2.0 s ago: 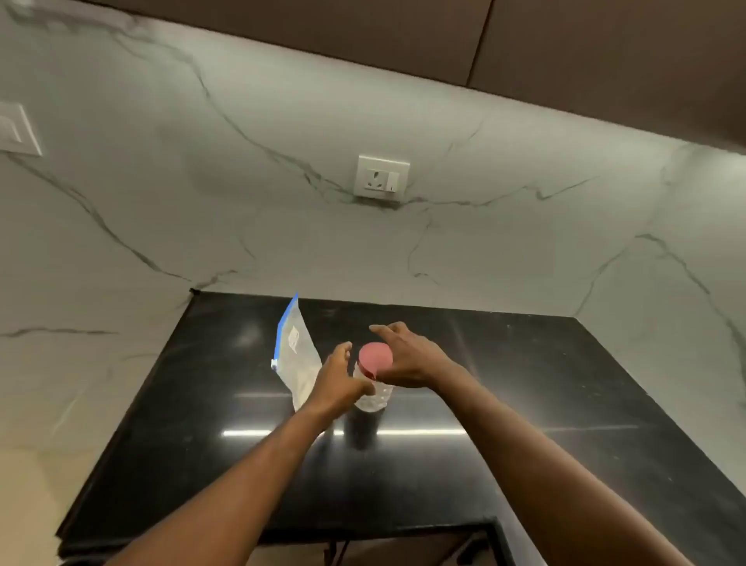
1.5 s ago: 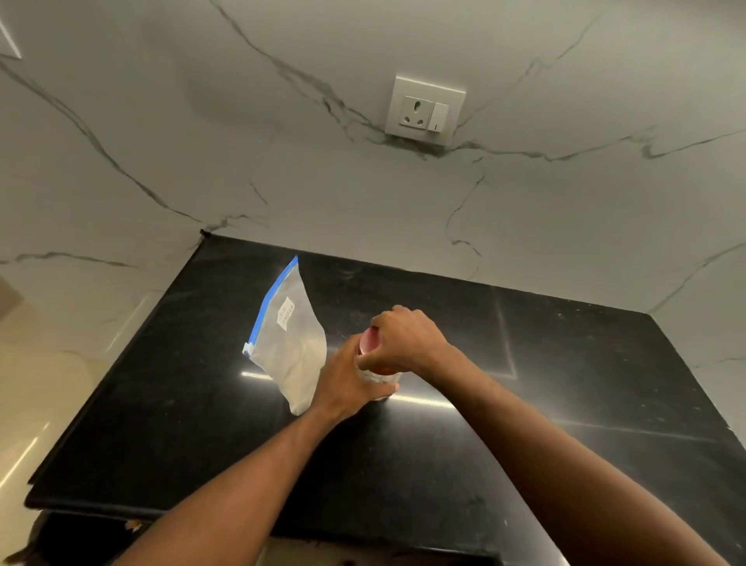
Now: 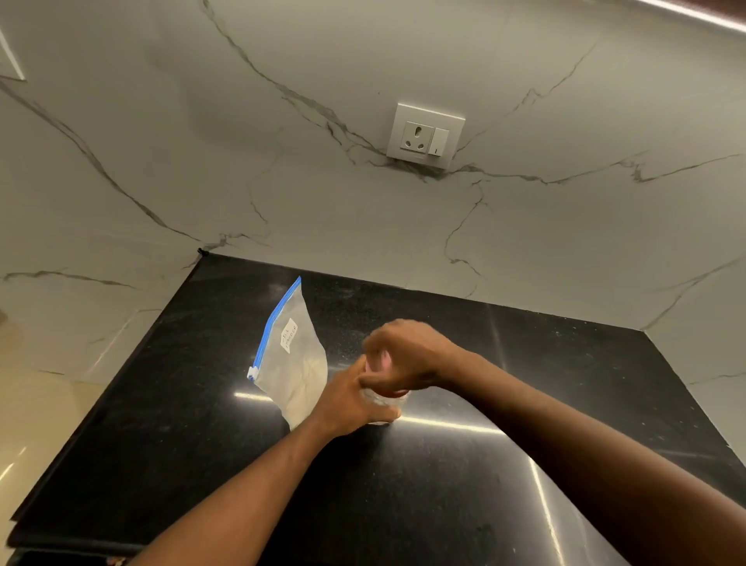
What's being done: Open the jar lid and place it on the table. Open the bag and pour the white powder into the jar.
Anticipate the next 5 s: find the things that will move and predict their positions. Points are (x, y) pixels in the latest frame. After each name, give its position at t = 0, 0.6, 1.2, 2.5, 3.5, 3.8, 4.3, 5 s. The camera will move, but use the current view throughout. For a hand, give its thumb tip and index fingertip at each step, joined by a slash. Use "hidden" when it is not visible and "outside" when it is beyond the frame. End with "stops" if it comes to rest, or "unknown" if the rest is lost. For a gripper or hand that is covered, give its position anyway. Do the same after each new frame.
red jar lid: (382, 370) (417, 348) (432, 392) stops
clear plastic bag with blue zipper: (291, 354) (291, 354) (291, 354) (294, 375) (288, 364) (296, 366) (287, 369) (305, 305)
left hand: (403, 410)/(392, 369) (401, 411)/(386, 361) (415, 411)/(368, 347) (259, 381)/(250, 383) (250, 323)/(263, 332) (266, 329)/(272, 334) (239, 320)/(248, 324) (337, 250)/(314, 275)
right hand: (355, 380)/(372, 367) (406, 376)/(406, 321) (419, 407)/(436, 400) (261, 357)/(240, 350) (274, 308)/(285, 321) (276, 322)/(277, 330) (313, 326)/(313, 337) (359, 302)/(354, 307)

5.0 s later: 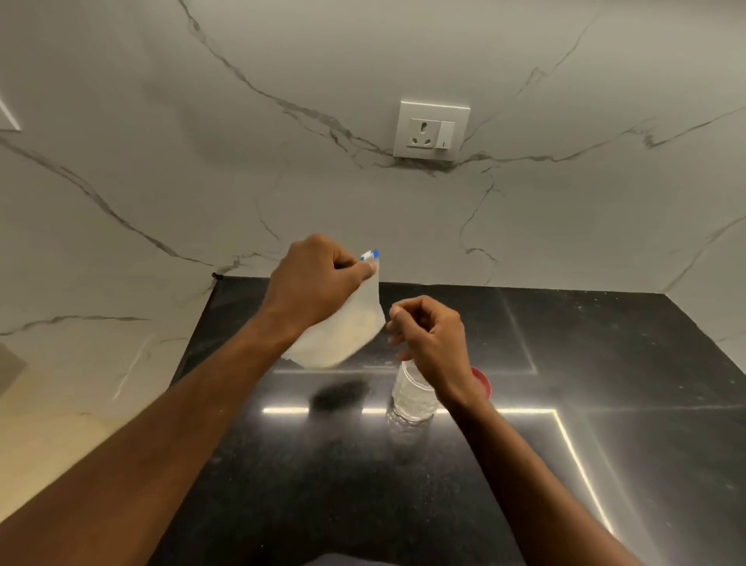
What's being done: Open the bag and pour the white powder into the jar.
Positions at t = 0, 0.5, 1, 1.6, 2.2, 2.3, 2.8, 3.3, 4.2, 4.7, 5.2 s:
clear plastic bag with blue zipper: (342, 317) (425, 287) (503, 307) (494, 317) (480, 317) (477, 319) (476, 320) (476, 322) (487, 331) (477, 330) (466, 330)
left hand: (373, 260)/(352, 288) (472, 198)/(443, 233) (478, 261)/(484, 273) (427, 299)/(439, 306) (410, 305)/(424, 318) (409, 305)/(423, 319) (408, 306)/(421, 318) (407, 312)/(417, 324) (518, 313)/(492, 280) (515, 296)/(512, 295) (417, 346)/(414, 337)
right hand: (398, 309)/(393, 314) (488, 285)/(475, 293) (603, 267)/(587, 291) (585, 261)/(585, 279) (561, 262)/(575, 276) (557, 264)/(571, 276) (549, 259)/(562, 273) (543, 254)/(557, 268) (549, 276)/(557, 286) (541, 320)/(530, 323) (540, 308)/(532, 324)

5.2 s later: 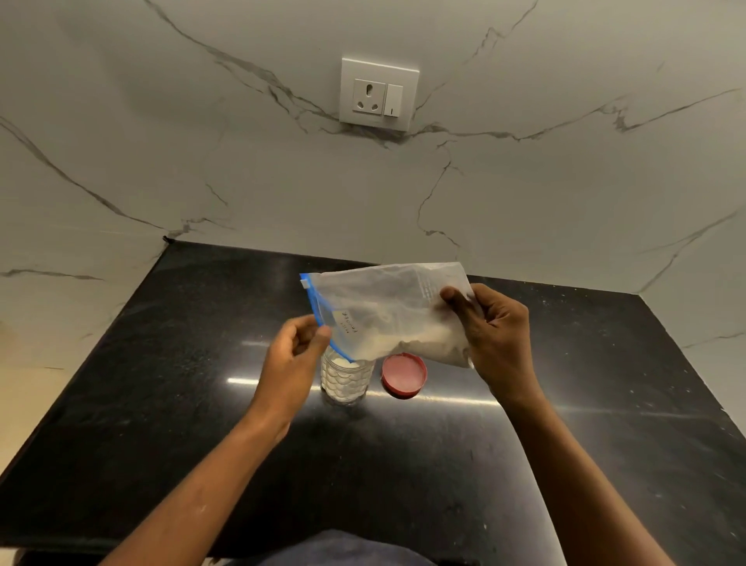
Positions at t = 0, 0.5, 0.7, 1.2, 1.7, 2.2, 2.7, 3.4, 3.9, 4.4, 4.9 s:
clear plastic bag with blue zipper: (390, 313) (391, 312) (388, 311) (389, 310) (394, 308) (396, 301) (398, 298) (397, 296) (396, 293) stops
left hand: (326, 326)/(324, 316) (321, 316)/(331, 302) (320, 318)/(330, 304) (322, 319)/(329, 304) (327, 318)/(333, 304) stops
right hand: (449, 292)/(442, 309) (445, 294)/(439, 303) (440, 294)/(434, 303) (441, 289)/(435, 304) (445, 285)/(440, 299) (445, 276)/(441, 296) (448, 273)/(445, 294) (448, 269)/(444, 287) (443, 262)/(442, 278) (444, 257)/(444, 272) (440, 254)/(440, 269)

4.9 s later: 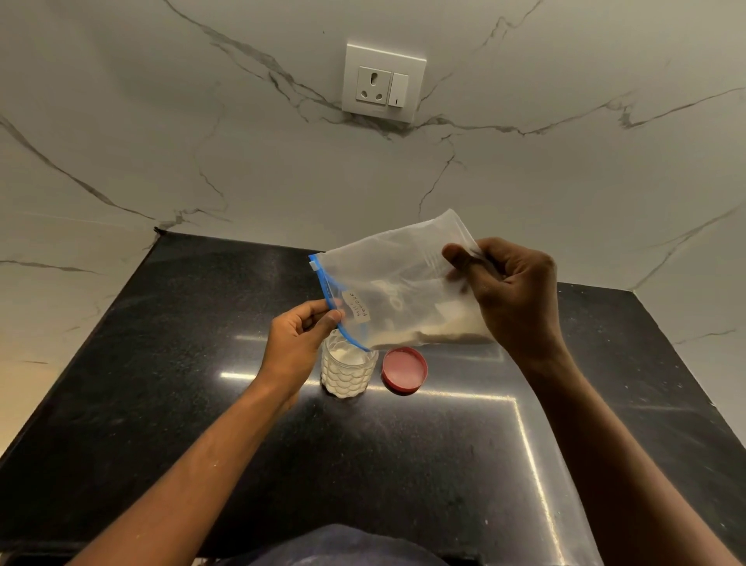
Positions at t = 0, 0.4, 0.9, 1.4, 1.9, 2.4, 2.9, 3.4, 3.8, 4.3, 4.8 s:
clear plastic bag with blue zipper: (401, 285) (401, 283) (400, 283) (398, 286) (398, 283) (388, 326) (389, 301) (384, 287) (385, 288) (383, 297) (380, 302)
left hand: (335, 313)/(340, 300) (336, 313)/(341, 300) (336, 313)/(340, 300) (333, 314)/(337, 301) (335, 313)/(340, 301) (328, 323)/(328, 313) (326, 319)/(327, 309) stops
right hand: (452, 249)/(451, 264) (453, 246)/(452, 263) (451, 246)/(451, 260) (449, 250)/(450, 262) (447, 246)/(447, 262) (425, 354)/(429, 297) (462, 298)/(459, 298) (453, 268)/(451, 276) (427, 296)/(442, 271) (448, 306)/(440, 294) (418, 306)/(432, 251)

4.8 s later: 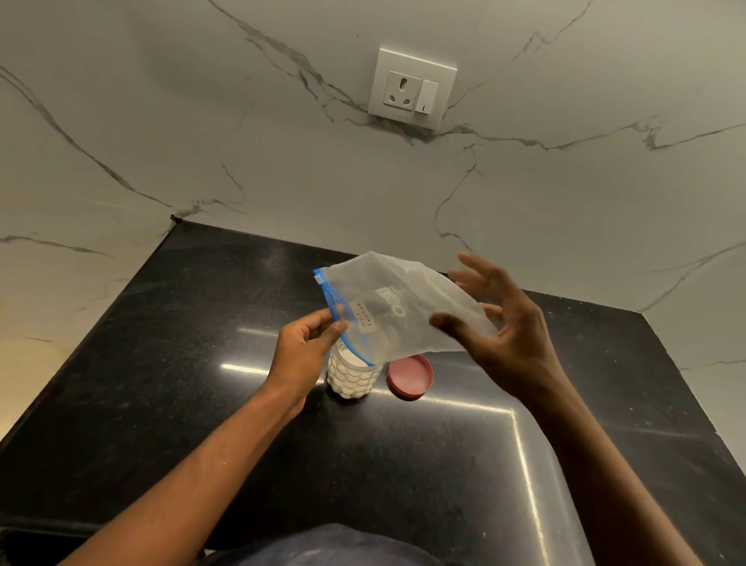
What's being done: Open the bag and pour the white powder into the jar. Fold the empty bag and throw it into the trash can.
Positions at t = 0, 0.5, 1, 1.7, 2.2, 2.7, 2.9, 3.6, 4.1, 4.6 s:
clear plastic bag with blue zipper: (396, 307) (405, 304) (387, 304) (393, 291) (401, 304) (421, 272) (397, 278) (293, 320) (261, 315) (272, 308)
left hand: (342, 324)/(346, 306) (344, 323)/(346, 297) (337, 325)/(337, 302) (340, 324)/(339, 302) (344, 323)/(344, 300) (352, 218)/(358, 212) (346, 230)/(343, 207) (281, 263)/(298, 224) (295, 242)/(300, 241) (210, 233)/(232, 225)
right hand: (436, 315)/(455, 261) (463, 269)/(458, 255) (441, 316)/(443, 312) (448, 313)/(453, 312) (445, 324)/(454, 311) (473, 310)/(464, 297) (421, 333)/(422, 316) (367, 249)/(362, 247) (338, 236)/(328, 241) (375, 235)/(359, 239)

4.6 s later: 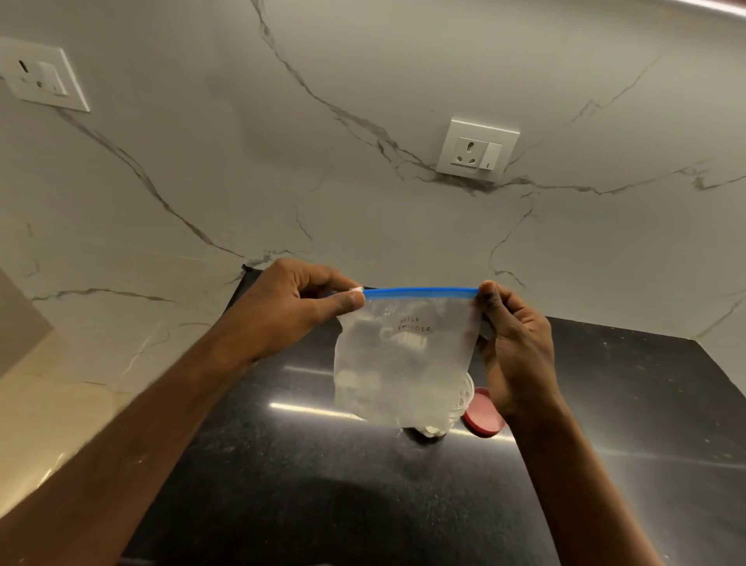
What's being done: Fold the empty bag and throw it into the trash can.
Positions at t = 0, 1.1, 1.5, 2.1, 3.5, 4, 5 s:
clear plastic bag with blue zipper: (406, 356) (385, 327) (373, 322) (399, 332) (363, 347) (375, 358) (336, 436)
left hand: (364, 296)/(369, 285) (309, 365)/(335, 316) (346, 314)/(345, 308) (387, 351)/(373, 322) (354, 332)/(362, 322) (345, 351)/(360, 338) (328, 452)/(329, 404)
right hand: (487, 287)/(471, 291) (432, 355)/(423, 346) (428, 343)/(407, 336) (419, 323)/(426, 309) (374, 358)/(399, 315) (400, 365)/(392, 357) (342, 441)/(336, 431)

